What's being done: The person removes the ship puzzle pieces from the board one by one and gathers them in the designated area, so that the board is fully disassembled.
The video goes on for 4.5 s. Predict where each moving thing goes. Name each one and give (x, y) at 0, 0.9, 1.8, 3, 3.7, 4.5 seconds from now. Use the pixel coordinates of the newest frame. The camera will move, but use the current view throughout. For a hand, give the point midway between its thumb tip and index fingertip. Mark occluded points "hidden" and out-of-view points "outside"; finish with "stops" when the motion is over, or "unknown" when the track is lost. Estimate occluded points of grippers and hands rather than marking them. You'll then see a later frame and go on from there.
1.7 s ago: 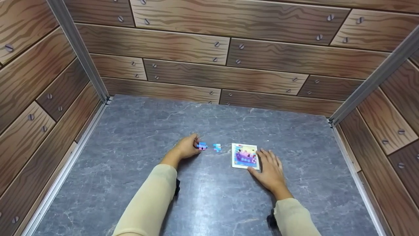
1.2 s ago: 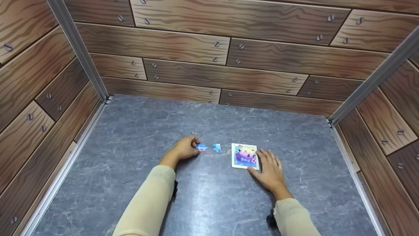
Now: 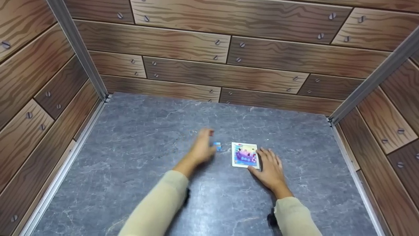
left hand: (221, 143) (242, 149) stops

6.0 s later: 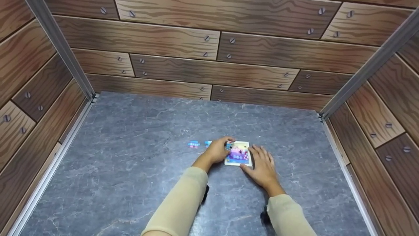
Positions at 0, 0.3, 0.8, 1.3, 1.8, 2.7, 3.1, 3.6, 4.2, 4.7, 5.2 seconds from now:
blue, white and red corner puzzle piece: (230, 146) (230, 146) (230, 145) (231, 146) (229, 145) (228, 145) (229, 145) (230, 144) (224, 146) (190, 144) (178, 143)
left hand: (238, 148) (239, 148) (238, 149) (238, 150) (236, 148) (234, 148) (235, 147) (236, 146) (229, 149) (198, 146) (185, 145)

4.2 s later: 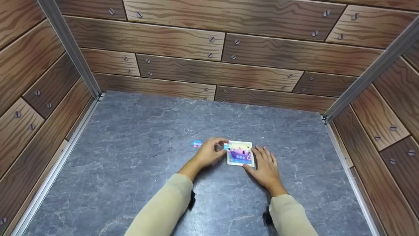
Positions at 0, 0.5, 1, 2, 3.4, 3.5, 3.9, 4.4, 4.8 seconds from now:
blue, white and red corner puzzle piece: (227, 146) (194, 143) (182, 142) stops
left hand: (232, 149) (201, 145) (189, 144) (186, 145) (234, 151) (237, 152) stops

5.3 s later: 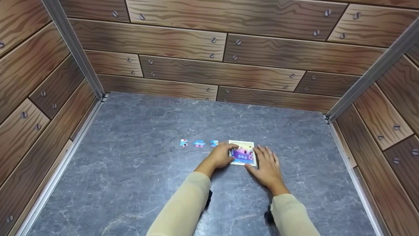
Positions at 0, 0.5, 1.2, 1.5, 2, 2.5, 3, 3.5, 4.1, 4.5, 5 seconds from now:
purple and blue puzzle piece: (236, 153) (236, 152) (235, 149) (233, 149) (226, 159) (190, 154) (183, 155) stops
left hand: (242, 155) (239, 153) (238, 150) (237, 151) (229, 159) (195, 155) (188, 157) (188, 157) (188, 158) (188, 156) (228, 152)

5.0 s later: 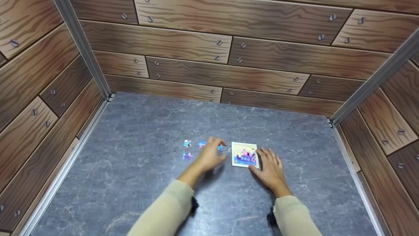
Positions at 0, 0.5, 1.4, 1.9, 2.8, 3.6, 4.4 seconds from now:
left hand: (231, 153) (247, 156) stops

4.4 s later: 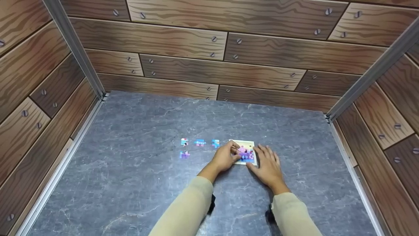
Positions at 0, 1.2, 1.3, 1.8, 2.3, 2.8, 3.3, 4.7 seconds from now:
pink cross-shaped puzzle piece: (242, 151) (204, 151) (201, 152) stops
left hand: (245, 155) (209, 154) (207, 155) (204, 157) (205, 157) (205, 157) (205, 157) (250, 155)

